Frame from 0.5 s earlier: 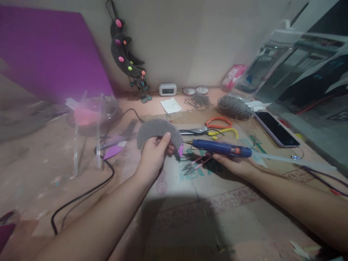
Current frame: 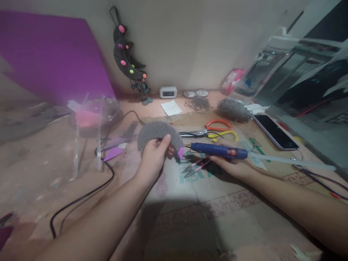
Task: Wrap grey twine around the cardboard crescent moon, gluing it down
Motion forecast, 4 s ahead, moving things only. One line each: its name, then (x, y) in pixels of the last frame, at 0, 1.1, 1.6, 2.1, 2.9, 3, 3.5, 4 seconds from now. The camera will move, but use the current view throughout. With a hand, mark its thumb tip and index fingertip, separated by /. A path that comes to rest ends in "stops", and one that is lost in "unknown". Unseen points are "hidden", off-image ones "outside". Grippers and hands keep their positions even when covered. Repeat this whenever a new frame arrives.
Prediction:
blue hot glue gun: (217, 150) (216, 145) (224, 132) (194, 97) (186, 100) stops
left hand: (172, 134)/(173, 148) (172, 134)/(172, 147) (173, 134)/(174, 148) (176, 134)/(174, 148) (168, 133)/(170, 143) (168, 133)/(170, 142) (175, 138)/(175, 148) (178, 141)/(177, 150)
right hand: (208, 155)/(213, 155) (207, 149)/(209, 148) (217, 139)/(213, 132) (191, 106)/(193, 107) (191, 151)/(189, 144) (186, 164)/(185, 154) (196, 148)/(190, 150) (196, 139)/(194, 142)

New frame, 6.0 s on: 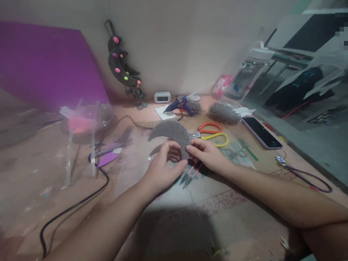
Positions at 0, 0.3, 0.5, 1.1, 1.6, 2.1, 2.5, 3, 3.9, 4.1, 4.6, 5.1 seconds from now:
twine-wrapped cardboard crescent moon: (175, 130) (176, 132) (176, 132) (175, 131) (176, 131) (175, 131) (174, 131) (173, 134) (166, 137) stops
pink thread snips: (191, 175) (191, 175) (191, 175) (191, 175) (191, 175) (191, 175) (191, 175) (191, 175) (191, 175) (191, 175) (191, 175) (197, 194)
left hand: (184, 161)/(179, 149) (181, 163)/(183, 147) (179, 160)/(181, 146) (178, 161)/(182, 153) (179, 161)/(183, 156) (180, 154)/(181, 148) (171, 146)/(168, 144) (174, 147)/(170, 144) (179, 149)/(170, 159) (178, 148)/(170, 159) stops
right hand: (184, 147)/(190, 153) (183, 149)/(187, 154) (183, 151)/(185, 153) (186, 148)/(182, 144) (185, 150)/(184, 146) (185, 148)/(184, 145) (185, 147)/(185, 145) (184, 150)/(183, 146) (182, 159)/(185, 159) (182, 156)/(185, 156) (194, 160)/(193, 157) (197, 176)/(193, 175)

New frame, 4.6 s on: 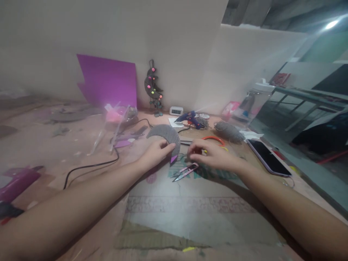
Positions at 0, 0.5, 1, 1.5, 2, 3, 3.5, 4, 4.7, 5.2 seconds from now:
pink thread snips: (185, 172) (181, 177) (192, 157) (188, 159) (189, 158) (189, 157) (189, 157) (189, 157) (186, 160) (186, 159)
right hand: (189, 157)/(188, 156) (188, 172)/(186, 173) (193, 162)/(190, 157) (191, 162)/(189, 157) (192, 162)/(189, 158) (192, 162)/(189, 158) (191, 161)/(190, 157) (192, 161)/(190, 157) (189, 165)/(185, 156) (190, 163)/(186, 156)

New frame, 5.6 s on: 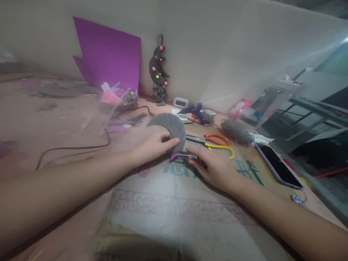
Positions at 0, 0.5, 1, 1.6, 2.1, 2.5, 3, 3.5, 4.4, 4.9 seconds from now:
twine-wrapped cardboard crescent moon: (174, 123) (174, 124) (174, 124) (174, 123) (174, 122) (177, 124) (178, 130) (178, 140) (173, 127) (174, 125)
pink thread snips: (187, 156) (185, 157) (186, 156) (191, 153) (196, 139) (192, 142) stops
left hand: (180, 140)/(169, 148) (180, 141)/(169, 149) (180, 140)/(170, 149) (180, 137)/(169, 147) (180, 137)/(169, 147) (183, 141)/(172, 151) (183, 146)/(182, 151) (187, 152)/(189, 150) (180, 134)/(176, 143) (179, 136)/(177, 144)
right hand: (191, 162)/(187, 152) (189, 162)/(185, 153) (190, 161)/(185, 152) (194, 159)/(189, 146) (201, 144)/(197, 134) (189, 158)/(188, 156) (189, 162)/(188, 153) (194, 159)/(195, 163) unknown

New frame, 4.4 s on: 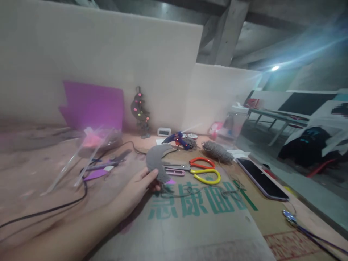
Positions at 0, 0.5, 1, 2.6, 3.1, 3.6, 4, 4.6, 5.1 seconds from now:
twine-wrapped cardboard crescent moon: (154, 161) (156, 158) (155, 159) (158, 162) (157, 161) (156, 160) (156, 159) (163, 166) (159, 162)
blue hot glue gun: (175, 138) (175, 138) (175, 138) (175, 138) (175, 138) (175, 138) (175, 138) (174, 137) (185, 129)
left hand: (161, 167)/(160, 177) (161, 169)/(161, 178) (163, 169)/(160, 179) (161, 172)/(161, 179) (165, 171)/(164, 178) (163, 170)/(163, 176) (163, 168)/(162, 176) (167, 175)/(165, 184) (164, 170)/(163, 178)

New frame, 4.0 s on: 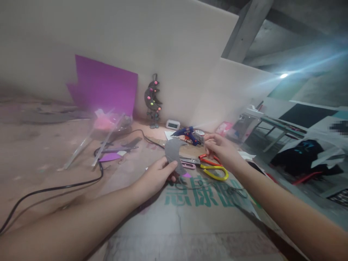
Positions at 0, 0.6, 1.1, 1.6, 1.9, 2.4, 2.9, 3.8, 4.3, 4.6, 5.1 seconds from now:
twine-wrapped cardboard crescent moon: (172, 152) (179, 159) (175, 155) (164, 147) stops
blue hot glue gun: (186, 133) (185, 133) (199, 126) (213, 164) (209, 177) (207, 177) (211, 177) (208, 178) (208, 178) (208, 177) (210, 175)
left hand: (180, 162)/(177, 169) (183, 169)/(179, 177) (181, 164)/(178, 171) (172, 155)/(169, 161) (175, 156)/(171, 161) (174, 157)/(171, 163) (172, 156)/(170, 162) (175, 157)/(172, 162) stops
right hand: (204, 143)/(203, 142) (186, 140)/(188, 139) (195, 133)/(194, 136) (204, 169)/(203, 171) (199, 183)/(203, 181) (200, 181)/(205, 182) (201, 180)/(207, 181) (200, 181)/(206, 182) (199, 181)/(207, 183) (201, 181)/(207, 182) (202, 178)/(207, 179)

